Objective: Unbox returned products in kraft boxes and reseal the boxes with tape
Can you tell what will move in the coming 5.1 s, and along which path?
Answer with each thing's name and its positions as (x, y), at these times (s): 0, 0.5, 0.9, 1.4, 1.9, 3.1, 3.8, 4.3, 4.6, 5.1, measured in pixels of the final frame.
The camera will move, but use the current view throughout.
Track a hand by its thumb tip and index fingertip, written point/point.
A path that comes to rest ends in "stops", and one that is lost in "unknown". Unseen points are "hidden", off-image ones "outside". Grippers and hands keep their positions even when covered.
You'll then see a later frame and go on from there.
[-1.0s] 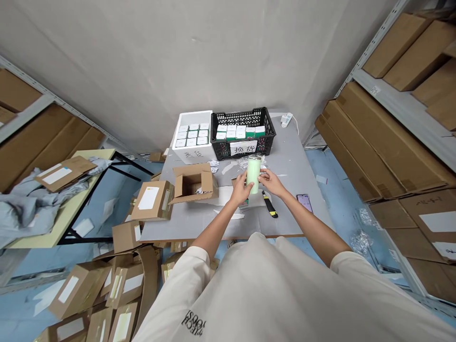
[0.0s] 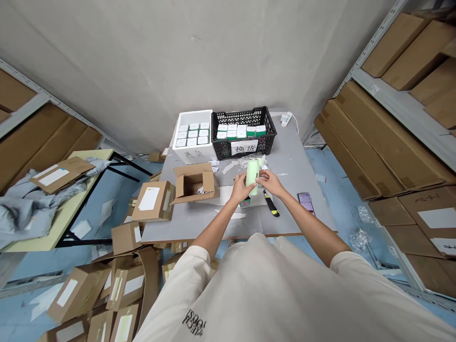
light green bottle: (252, 177) (252, 175) (250, 174) (248, 169) (248, 172) (245, 186) (242, 189) (242, 193) (243, 194) hidden
left hand: (257, 185)/(249, 171) (256, 180)/(253, 172) (247, 169)/(251, 175) (254, 179)/(245, 166) (251, 183)/(245, 167) (233, 198)/(235, 189) (234, 201)/(235, 188) (234, 199)/(236, 188) (235, 196)/(236, 185) (239, 195)/(236, 188)
right hand: (257, 179)/(259, 174) (257, 177)/(260, 174) (256, 174)/(256, 171) (253, 170)/(255, 157) (249, 171)/(252, 158) (247, 185)/(248, 173) (244, 192)/(242, 180) (242, 199)/(244, 189) (242, 196)/(246, 188) (250, 192)/(250, 185)

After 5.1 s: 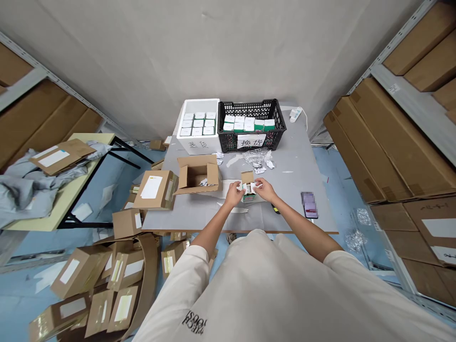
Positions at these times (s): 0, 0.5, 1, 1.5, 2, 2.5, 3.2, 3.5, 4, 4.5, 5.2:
small white and green product box: (248, 190) (249, 191) (250, 190) (249, 191) (250, 190) (262, 161) (262, 107) (260, 110) (259, 115) (258, 120) (259, 121)
left hand: (243, 190)/(241, 183) (239, 188)/(243, 185) (246, 196)/(247, 185) (245, 195)/(246, 185) (247, 195)/(248, 186) (258, 166)/(259, 159) (258, 122)/(261, 110) (252, 127)/(256, 119) (254, 136)/(258, 129) (253, 135)/(257, 129) (240, 151)/(242, 143)
right hand: (255, 189)/(256, 181) (260, 189)/(254, 186) (256, 194)/(253, 188) (254, 198)/(253, 191) (254, 197)/(253, 191) (265, 168)/(265, 161) (265, 112)/(265, 105) (260, 114)/(262, 106) (258, 119)/(260, 113) (259, 124)/(259, 121) (254, 142)/(250, 138)

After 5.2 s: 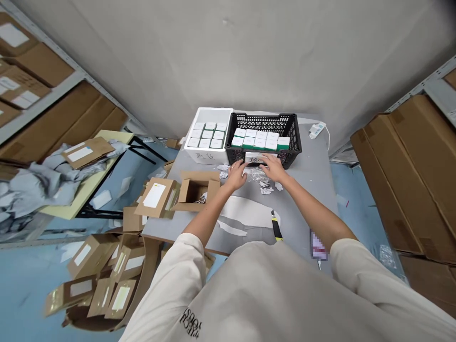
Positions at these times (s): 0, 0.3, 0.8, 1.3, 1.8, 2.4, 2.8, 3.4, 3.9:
open kraft box: (197, 192) (197, 191) (205, 190) (210, 188) (212, 186) (199, 167) (164, 169) (149, 199) (150, 198)
left hand: (245, 174)/(248, 164) (213, 198)/(218, 183) (176, 218)/(184, 198) (177, 211)/(181, 193) (177, 201)/(178, 198) (156, 199)/(156, 193) (106, 210)/(105, 204) (96, 232)/(97, 224) (129, 220)/(132, 215)
right hand: (261, 166)/(258, 160) (242, 190)/(237, 184) (209, 221)/(207, 202) (202, 211)/(207, 198) (212, 200)/(217, 195) (198, 188)/(198, 182) (151, 188)/(150, 183) (127, 201)/(124, 197) (156, 191)/(159, 183)

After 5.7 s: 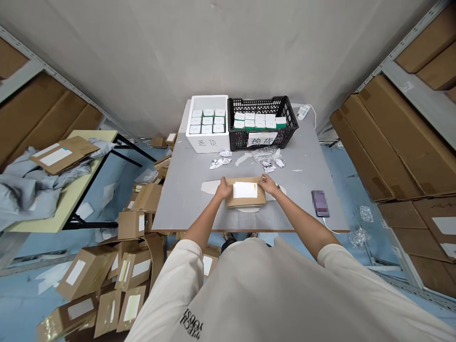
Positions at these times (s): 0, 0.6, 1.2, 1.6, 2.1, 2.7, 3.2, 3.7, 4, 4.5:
taped kraft box with white label: (245, 192) (247, 181) (247, 181) (248, 177) (248, 184) (247, 183) (252, 184) (252, 184) (241, 181) (220, 184)
left hand: (233, 186)/(225, 177) (232, 180)/(226, 178) (233, 182)/(226, 172) (234, 178)/(226, 167) (234, 188)/(226, 180) (235, 183)/(225, 171) (234, 179)/(230, 178) (244, 188)/(249, 182) (249, 185)/(249, 179) (206, 188)/(209, 180)
right hand: (260, 182)/(262, 174) (264, 179)/(269, 178) (264, 182)/(267, 171) (264, 176)/(272, 166) (265, 189)/(269, 184) (261, 181)/(268, 169) (268, 181)/(271, 183) (268, 186)/(270, 185) (265, 181)/(260, 179) (226, 185)/(232, 179)

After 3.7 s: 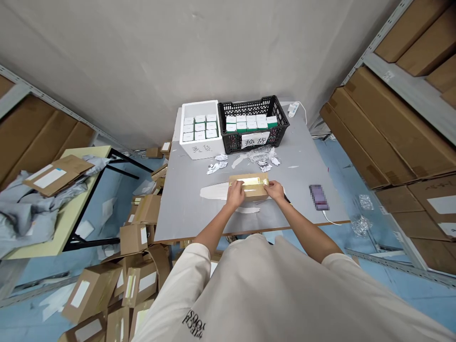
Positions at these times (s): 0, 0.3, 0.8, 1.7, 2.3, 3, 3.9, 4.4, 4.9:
taped kraft box with white label: (249, 185) (238, 184) (216, 189) (254, 185) (243, 182) (221, 190) (240, 188) stops
black and yellow utility knife: (286, 198) (286, 198) (286, 198) (286, 198) (286, 198) (286, 198) (282, 193) (282, 193) (284, 182)
left hand: (241, 190)/(245, 184) (246, 187)/(245, 181) (204, 194)/(206, 186) (242, 189)/(243, 181) (257, 191)/(254, 184) (204, 197)/(202, 187) (237, 204)/(241, 193) stops
right hand: (265, 186)/(267, 185) (261, 181)/(256, 179) (223, 189)/(229, 183) (266, 189)/(267, 179) (266, 180)/(258, 180) (234, 195)/(235, 190) (282, 200)/(283, 195) (283, 200)/(286, 195) (286, 186)/(283, 187)

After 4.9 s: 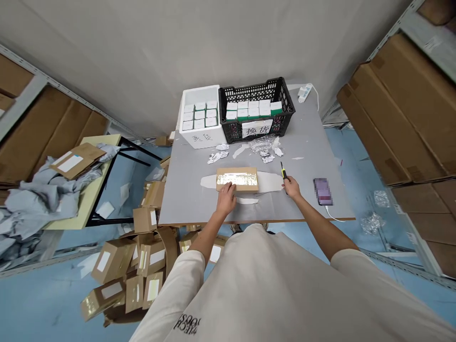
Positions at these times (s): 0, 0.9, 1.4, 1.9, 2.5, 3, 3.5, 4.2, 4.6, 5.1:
taped kraft box with white label: (237, 179) (228, 180) (228, 180) (229, 180) (229, 180) (230, 180) (235, 180) (238, 178) (238, 180) (234, 181)
black and yellow utility knife: (284, 175) (227, 178) (226, 177) (225, 177) (228, 179) (237, 177) (264, 177) (275, 178) (273, 178) (266, 177)
left hand: (234, 196)/(236, 185) (219, 199)/(223, 186) (219, 199)/(223, 186) (219, 199)/(222, 187) (219, 199)/(222, 186) (221, 199)/(222, 185) (224, 199)/(225, 184) (247, 193)/(247, 179) (246, 192)/(246, 181) (241, 193)/(242, 181)
right hand: (285, 179)/(283, 179) (224, 180)/(225, 178) (224, 181)/(225, 178) (224, 180)/(225, 178) (228, 181)/(230, 179) (237, 180)/(239, 179) (264, 180)/(265, 180) (277, 181)/(277, 182) (274, 181)/(274, 182) (267, 180)/(268, 181)

